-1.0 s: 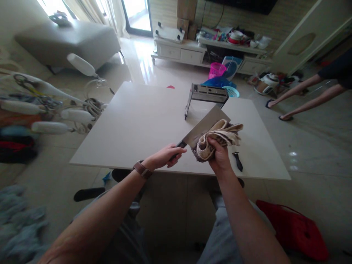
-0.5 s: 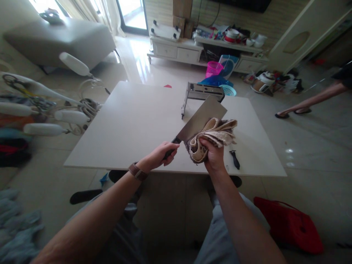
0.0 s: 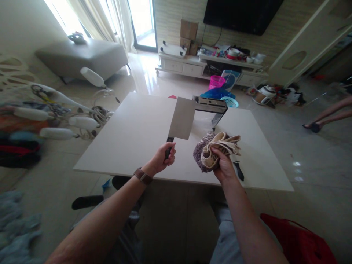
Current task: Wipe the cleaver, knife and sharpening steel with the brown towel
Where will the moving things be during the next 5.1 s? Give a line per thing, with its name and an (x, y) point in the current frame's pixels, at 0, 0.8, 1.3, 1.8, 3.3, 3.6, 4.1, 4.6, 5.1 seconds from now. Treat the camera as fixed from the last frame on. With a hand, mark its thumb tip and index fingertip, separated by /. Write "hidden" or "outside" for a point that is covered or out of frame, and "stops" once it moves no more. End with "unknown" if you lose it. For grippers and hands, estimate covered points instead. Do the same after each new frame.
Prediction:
steel cleaver with black handle: (180, 125) (154, 114) (155, 114) (189, 128) (235, 93) (234, 82) (226, 80) (214, 80) (207, 105)
brown towel: (213, 151) (186, 147) (171, 149) stops
left hand: (176, 144)/(170, 152) (156, 134)/(153, 143) (157, 135)/(154, 144) (188, 161)/(183, 162) (186, 175)/(189, 171) (184, 173)/(187, 171) (185, 172)/(188, 170) (185, 172)/(187, 170) (188, 172)/(191, 170)
right hand: (211, 148)/(213, 144) (195, 140)/(188, 139) (198, 146)/(197, 148) (181, 156)/(176, 155) (255, 100)/(253, 98) (256, 90)/(251, 88) (248, 83)/(247, 80) (230, 74)/(232, 73) (220, 94)/(218, 94)

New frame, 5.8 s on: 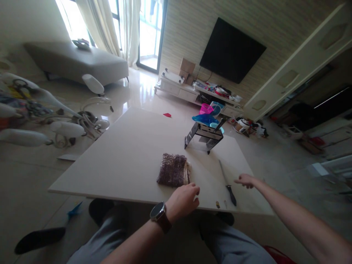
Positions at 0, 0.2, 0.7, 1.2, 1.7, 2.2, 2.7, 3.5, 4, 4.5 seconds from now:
sharpening steel with black handle: (228, 183) (228, 183) (235, 170) (259, 162) (243, 121) (235, 120) (231, 119) (226, 114) (212, 126) (209, 131)
right hand: (234, 179)/(239, 181) (231, 196)/(237, 202) (244, 181)/(245, 184) (271, 142)/(272, 149) (262, 109)/(260, 116) (251, 108)/(251, 113) (246, 106)/(247, 111) (233, 98)/(236, 103) (216, 115)/(220, 115) (216, 127)/(220, 125)

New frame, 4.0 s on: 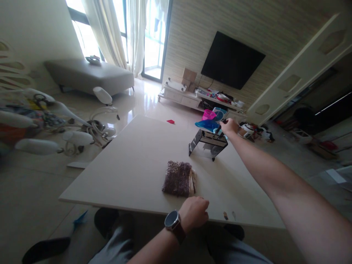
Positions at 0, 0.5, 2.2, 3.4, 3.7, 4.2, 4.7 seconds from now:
left hand: (205, 214)/(206, 212) (204, 213)/(205, 210) (212, 190)/(211, 194) (210, 192)/(207, 199) (202, 199)/(195, 207) (203, 211)/(197, 219) (204, 203)/(195, 213)
right hand: (220, 122)/(224, 122) (221, 135)/(225, 133) (207, 185)/(201, 208) unknown

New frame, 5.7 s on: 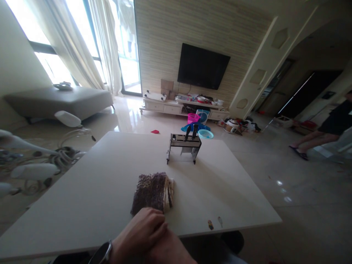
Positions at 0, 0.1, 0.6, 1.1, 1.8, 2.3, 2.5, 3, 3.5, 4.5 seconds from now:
left hand: (166, 223)/(158, 232) (167, 225)/(156, 237) (165, 223)/(153, 237) (166, 236)/(160, 246) (167, 212)/(160, 225) (163, 233)/(156, 247) (164, 214)/(155, 232) (156, 209)/(156, 214) (157, 211)/(158, 215) (155, 197)/(161, 206)
right hand: (144, 253)/(140, 242) (142, 258)/(137, 240) (143, 250)/(137, 242) (150, 248)/(139, 244) (155, 248)/(153, 245) outside/(152, 263) (155, 255)/(152, 261) (174, 213)/(174, 210) (182, 211)/(182, 208) (185, 130)/(190, 129)

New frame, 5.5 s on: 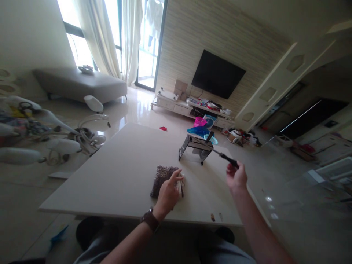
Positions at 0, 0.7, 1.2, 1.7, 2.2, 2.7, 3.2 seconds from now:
brown towel: (166, 181) (166, 181) (166, 181) (170, 184) (169, 183) (188, 176) (186, 172)
sharpening steel with black handle: (220, 155) (165, 169) (157, 167) (158, 166) (162, 168) (174, 182) (181, 191)
right hand: (238, 157)/(234, 161) (178, 188)/(178, 184) (186, 188)/(187, 189) (175, 191)/(176, 191) (173, 188)/(174, 183) (190, 180)/(193, 173) (191, 182)/(188, 180)

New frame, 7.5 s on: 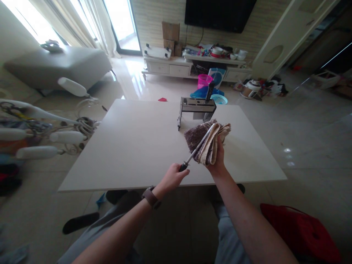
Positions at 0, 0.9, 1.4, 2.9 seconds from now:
brown towel: (207, 142) (210, 142) (195, 145) hidden
sharpening steel with black handle: (193, 155) (193, 160) (186, 162) (187, 154)
left hand: (190, 171)/(181, 175) (188, 172)/(182, 179) (187, 171)/(182, 175) (178, 163)/(174, 168)
right hand: (218, 134)/(207, 133) (212, 135)/(208, 132) (196, 139)/(197, 136) unknown

